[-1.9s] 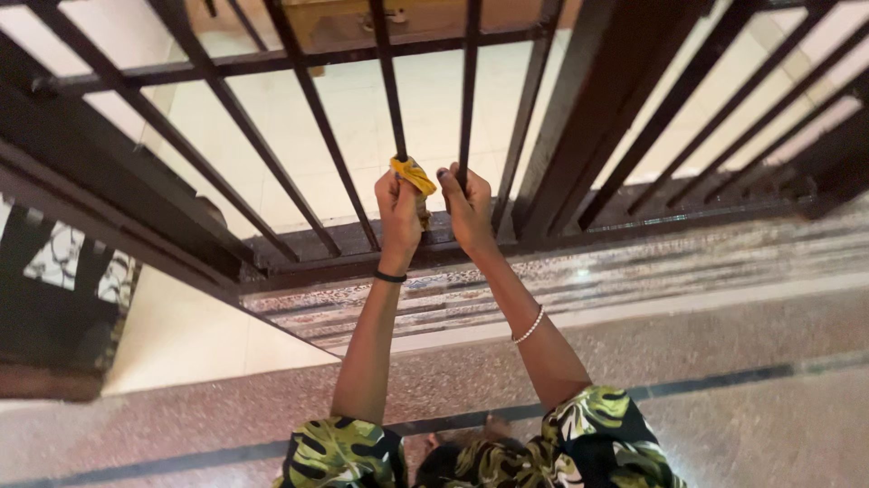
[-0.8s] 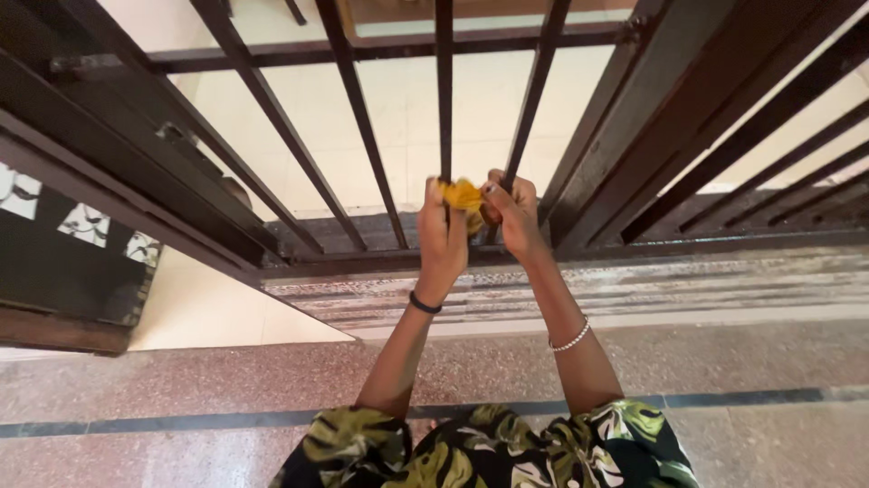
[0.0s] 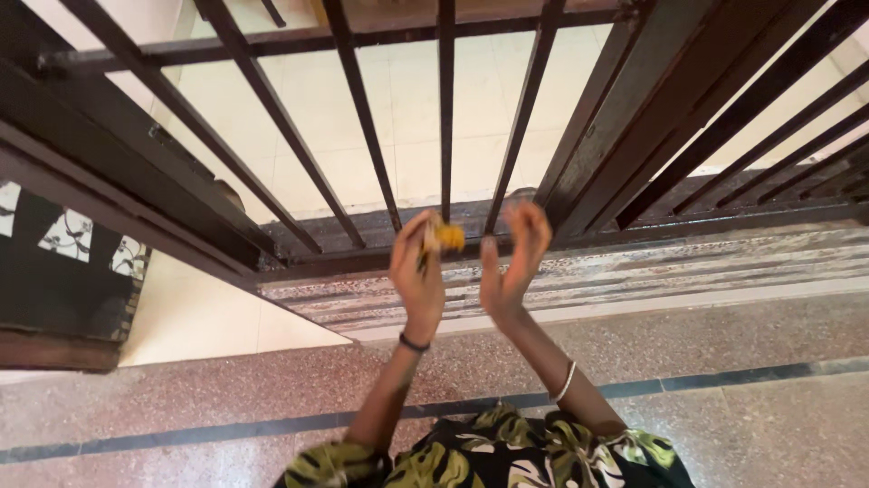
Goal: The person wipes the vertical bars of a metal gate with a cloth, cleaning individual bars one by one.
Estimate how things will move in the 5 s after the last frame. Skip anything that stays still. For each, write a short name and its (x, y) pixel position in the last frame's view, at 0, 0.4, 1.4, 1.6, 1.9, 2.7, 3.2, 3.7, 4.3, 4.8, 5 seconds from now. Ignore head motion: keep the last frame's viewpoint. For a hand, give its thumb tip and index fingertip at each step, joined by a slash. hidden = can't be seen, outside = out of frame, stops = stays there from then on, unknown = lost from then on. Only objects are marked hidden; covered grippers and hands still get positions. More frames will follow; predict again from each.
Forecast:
yellow cloth: (443, 240) (519, 222) (494, 189) (505, 172) (490, 203) (493, 211) (459, 248) (427, 217) (462, 199) (448, 182) (444, 180)
left hand: (439, 241)/(438, 220) (458, 228)/(420, 176) (464, 190)/(457, 183) (465, 193)/(460, 186) (463, 194)/(458, 190) (459, 190)/(454, 183) (460, 260)/(452, 230) (431, 221)/(429, 217) (497, 204)/(478, 174) (505, 181)/(484, 157) (496, 217)/(484, 192)
right hand: (482, 237)/(497, 210) (525, 222)/(532, 205) (525, 180)/(491, 179) (546, 178)/(502, 166) (518, 191)/(496, 196) (496, 214)/(503, 212) (475, 260)/(464, 249) (494, 232)/(501, 204) (536, 118)/(547, 155) (535, 111)/(542, 148) (534, 111)/(543, 144)

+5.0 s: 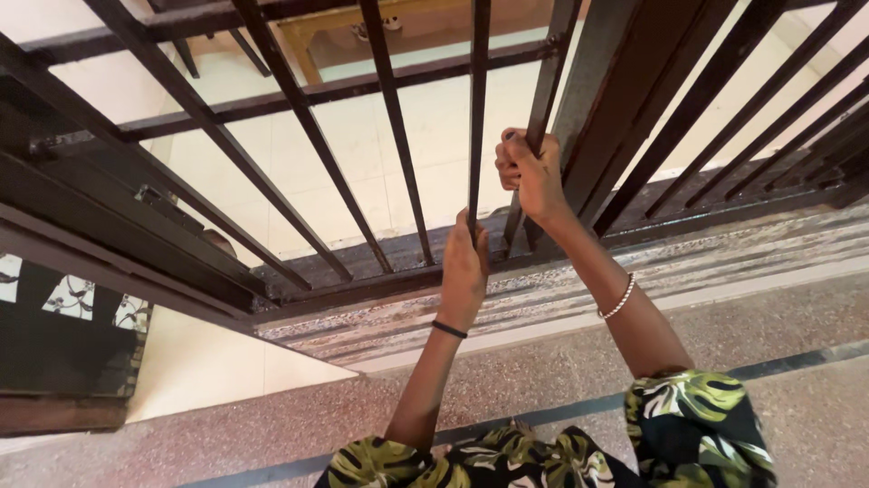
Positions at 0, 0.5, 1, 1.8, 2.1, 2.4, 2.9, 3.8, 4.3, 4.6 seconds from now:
yellow cloth: (431, 204) (417, 201) (430, 225) (438, 210) (446, 247) (435, 212) (455, 175) (500, 243) (429, 225) (428, 279)
left hand: (485, 235)/(471, 212) (410, 200)/(389, 180) (444, 210)/(430, 209) (469, 195)/(456, 215) (466, 219)/(455, 234) (468, 206)/(454, 223) (454, 160)/(434, 147) (498, 233)/(473, 201) (437, 215)/(420, 217) (433, 291)/(435, 279)
right hand: (508, 133)/(521, 161) (517, 130)/(524, 161) (512, 130)/(516, 151) (523, 141)/(531, 163) (526, 138)/(529, 161) (529, 136)/(529, 159) (533, 144)/(530, 155) (520, 145)/(523, 165) (527, 139)/(517, 153) (527, 141)/(521, 152)

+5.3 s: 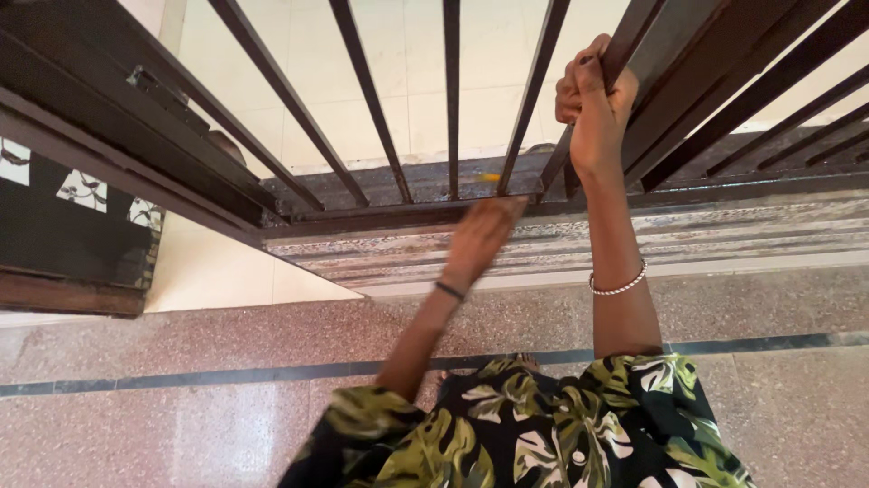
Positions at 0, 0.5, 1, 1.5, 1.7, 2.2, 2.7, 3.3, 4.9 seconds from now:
yellow cloth: (451, 222) (455, 232) (469, 172) (419, 155) (432, 193) (383, 188) (447, 129) (445, 191) (530, 233)
left hand: (499, 226)/(505, 217) (489, 228)/(499, 208) (464, 175)/(457, 168) (412, 162)/(407, 161) (428, 199)/(423, 201) (369, 173)/(360, 173) (440, 140)/(419, 110) (433, 189)/(429, 168) outside
right hand: (589, 59)/(583, 73) (588, 56)/(587, 83) (593, 61)/(588, 83) (600, 57)/(604, 83) (604, 58)/(607, 79) (631, 54)/(627, 80) (635, 56)/(631, 71) (633, 47)/(629, 69) (560, 212)/(537, 211)

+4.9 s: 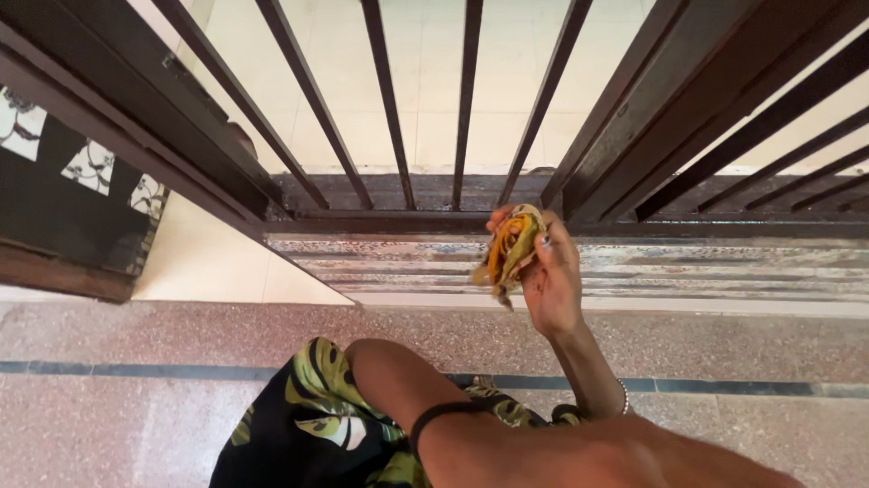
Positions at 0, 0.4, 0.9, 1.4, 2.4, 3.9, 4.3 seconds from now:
yellow cloth: (511, 249) (505, 261) (409, 125) (367, 178) (325, 209) (398, 232) (423, 230)
left hand: outside (505, 300)/(499, 245) (392, 138)/(389, 132) (349, 164)/(339, 150) (312, 203)/(310, 202) (396, 226)/(396, 216) (473, 236)/(473, 227)
right hand: (541, 232)/(519, 229) (514, 261)/(506, 253) (482, 250)/(472, 206) (495, 192)/(554, 150) (503, 189)/(509, 169) (488, 208)/(506, 182) (479, 219)/(509, 180)

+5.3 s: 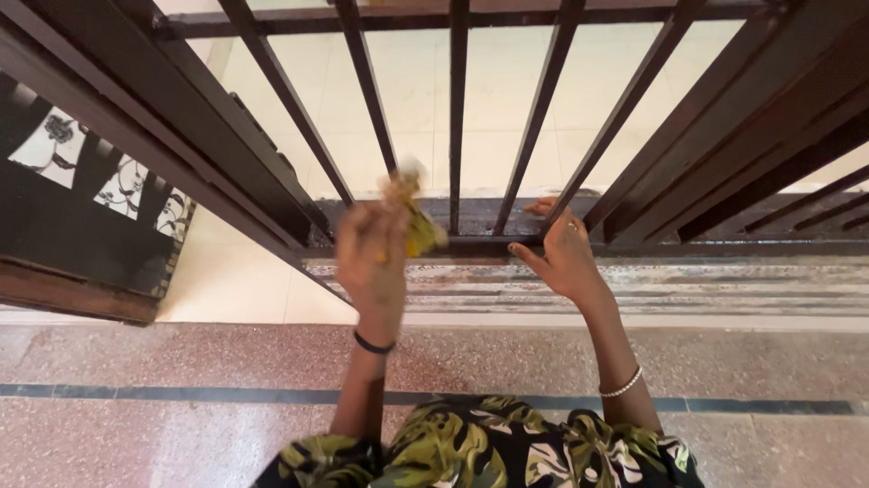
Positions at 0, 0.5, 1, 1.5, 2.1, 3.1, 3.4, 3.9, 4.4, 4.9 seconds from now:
yellow cloth: (411, 217) (382, 234) (374, 240) (427, 258) (478, 215) (429, 266) (465, 265) (460, 265) (498, 224) (509, 210)
left hand: (413, 218)/(407, 209) (374, 232)/(373, 226) (369, 247)/(365, 241) (421, 258)/(404, 241) (453, 220)/(452, 213) (426, 255)/(422, 249) (448, 264)/(445, 254) (441, 270)/(443, 251) (462, 288)/(464, 263) (444, 290)/(446, 276)
right hand: (511, 246)/(540, 203) (517, 249)/(542, 204) (521, 243)/(555, 194) (509, 244)/(536, 202) (511, 245)/(540, 199) (519, 240)/(559, 214) (477, 264)/(478, 249) (479, 265)/(473, 253) (469, 256)/(498, 219) (515, 245)/(513, 204)

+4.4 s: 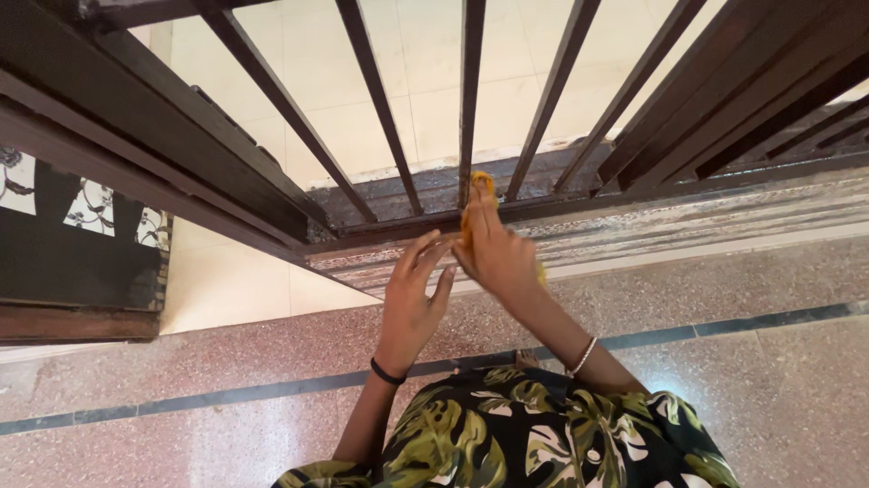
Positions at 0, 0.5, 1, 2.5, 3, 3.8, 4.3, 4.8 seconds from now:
yellow cloth: (479, 197) (489, 179) (539, 194) (560, 193) (508, 251) (492, 273) (488, 264) (411, 200)
left hand: (452, 270)/(450, 244) (434, 276)/(433, 260) (430, 275)/(431, 261) (465, 141)/(473, 159) (502, 299)/(504, 281) (455, 298)/(452, 294) (455, 276)/(464, 263) (409, 218)/(406, 198)
right hand: (454, 234)/(479, 190) (500, 214)/(492, 171) (555, 239)/(539, 194) (580, 233)/(561, 187) (529, 246)/(517, 233) (520, 261)/(510, 249) (523, 256)/(517, 249) (516, 217)/(521, 189)

